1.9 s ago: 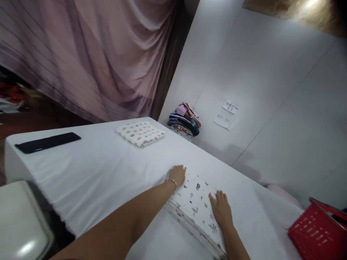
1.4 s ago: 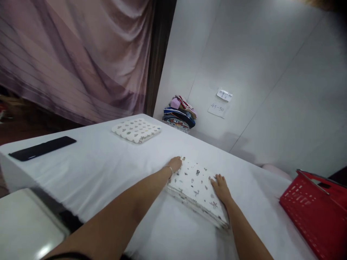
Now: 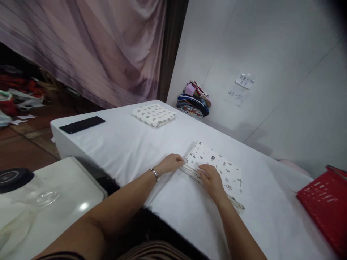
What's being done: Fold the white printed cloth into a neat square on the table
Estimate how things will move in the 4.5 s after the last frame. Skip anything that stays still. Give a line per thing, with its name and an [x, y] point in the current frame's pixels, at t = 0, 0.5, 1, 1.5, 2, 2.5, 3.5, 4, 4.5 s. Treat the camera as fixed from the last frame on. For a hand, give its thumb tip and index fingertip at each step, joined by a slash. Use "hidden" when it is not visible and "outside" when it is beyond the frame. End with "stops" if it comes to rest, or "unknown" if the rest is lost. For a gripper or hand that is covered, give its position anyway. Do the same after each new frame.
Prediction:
right hand: [200, 171]/[198, 168] [189, 164]/[186, 166] [193, 163]/[189, 165] [189, 163]/[186, 165] [188, 164]/[186, 163] [189, 163]/[186, 164] [187, 165]/[183, 163] [189, 164]/[185, 163] [189, 161]/[186, 163]

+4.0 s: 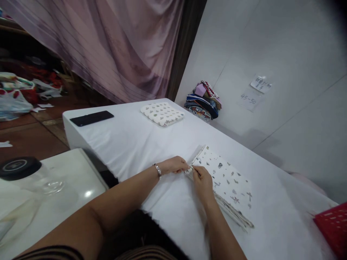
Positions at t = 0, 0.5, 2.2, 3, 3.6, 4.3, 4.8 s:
left hand: [192, 169]/[185, 171] [192, 169]/[186, 171] [195, 166]/[186, 169] [193, 168]/[189, 168] [203, 175]/[204, 175] [219, 191]/[219, 189] [218, 191]/[220, 186]
right hand: [195, 170]/[191, 168] [196, 167]/[192, 168] [252, 211]/[249, 220] [258, 215]/[255, 221] [255, 223]/[254, 217] [236, 204]/[232, 199] [238, 202]/[232, 198]

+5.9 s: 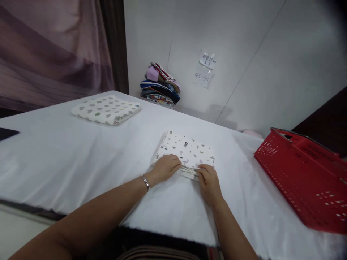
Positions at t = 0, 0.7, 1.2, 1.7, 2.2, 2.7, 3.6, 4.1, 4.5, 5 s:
right hand: [200, 173]/[196, 172] [200, 174]/[196, 172] [198, 174]/[194, 171] [198, 172]/[194, 169] [198, 171]/[193, 169] [200, 171]/[195, 172] [199, 176]/[193, 172] [198, 157]/[193, 156] [186, 159]/[185, 149] [182, 158]/[179, 147]

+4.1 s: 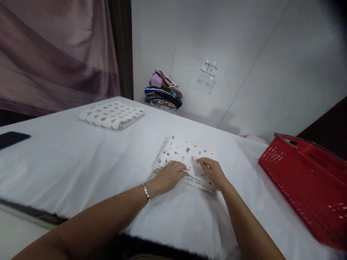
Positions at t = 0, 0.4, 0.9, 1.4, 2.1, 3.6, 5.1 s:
left hand: [181, 174]/[183, 177] [181, 174]/[183, 177] [181, 174]/[183, 178] [181, 175]/[183, 178] [192, 174]/[191, 177] [219, 184]/[218, 187] [217, 186]/[218, 186]
right hand: [201, 163]/[195, 161] [188, 165]/[187, 154] [184, 164]/[181, 152] [181, 161]/[178, 152] [216, 169]/[213, 167] [222, 187]/[220, 187] [220, 189]/[217, 188]

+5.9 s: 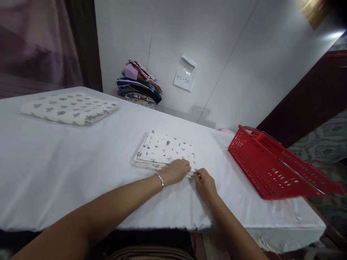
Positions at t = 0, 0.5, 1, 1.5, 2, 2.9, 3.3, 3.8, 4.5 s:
left hand: [188, 170]/[188, 172] [151, 164]/[154, 164] [146, 163]/[149, 162] [153, 164]/[155, 164] [159, 164]/[160, 166] [157, 165]/[158, 167] [157, 166]/[157, 167] [125, 155]/[125, 160] [132, 159]/[132, 162]
right hand: [197, 174]/[194, 175] [197, 176]/[194, 175] [194, 176]/[190, 171] [186, 172]/[181, 169] [182, 168]/[179, 166] [183, 173]/[177, 169] [170, 174]/[168, 163] [166, 179]/[163, 167] [146, 162]/[142, 164]

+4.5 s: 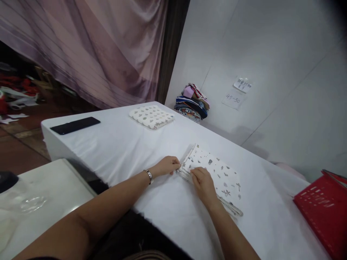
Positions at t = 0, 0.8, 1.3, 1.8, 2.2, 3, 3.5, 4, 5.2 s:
left hand: [181, 166]/[179, 167] [179, 170]/[178, 170] [181, 167]/[179, 169] [181, 167]/[179, 168] [181, 167]/[179, 168] [181, 167]/[184, 166] [181, 167]/[184, 167] [183, 164]/[184, 164] [195, 168]/[196, 165]
right hand: [193, 173]/[189, 174] [184, 168]/[182, 172] [191, 163]/[187, 167] [192, 150]/[193, 154] [191, 149]/[193, 153] [188, 151]/[186, 150] [187, 153]/[188, 148] [225, 176]/[226, 168] [236, 199]/[242, 210]

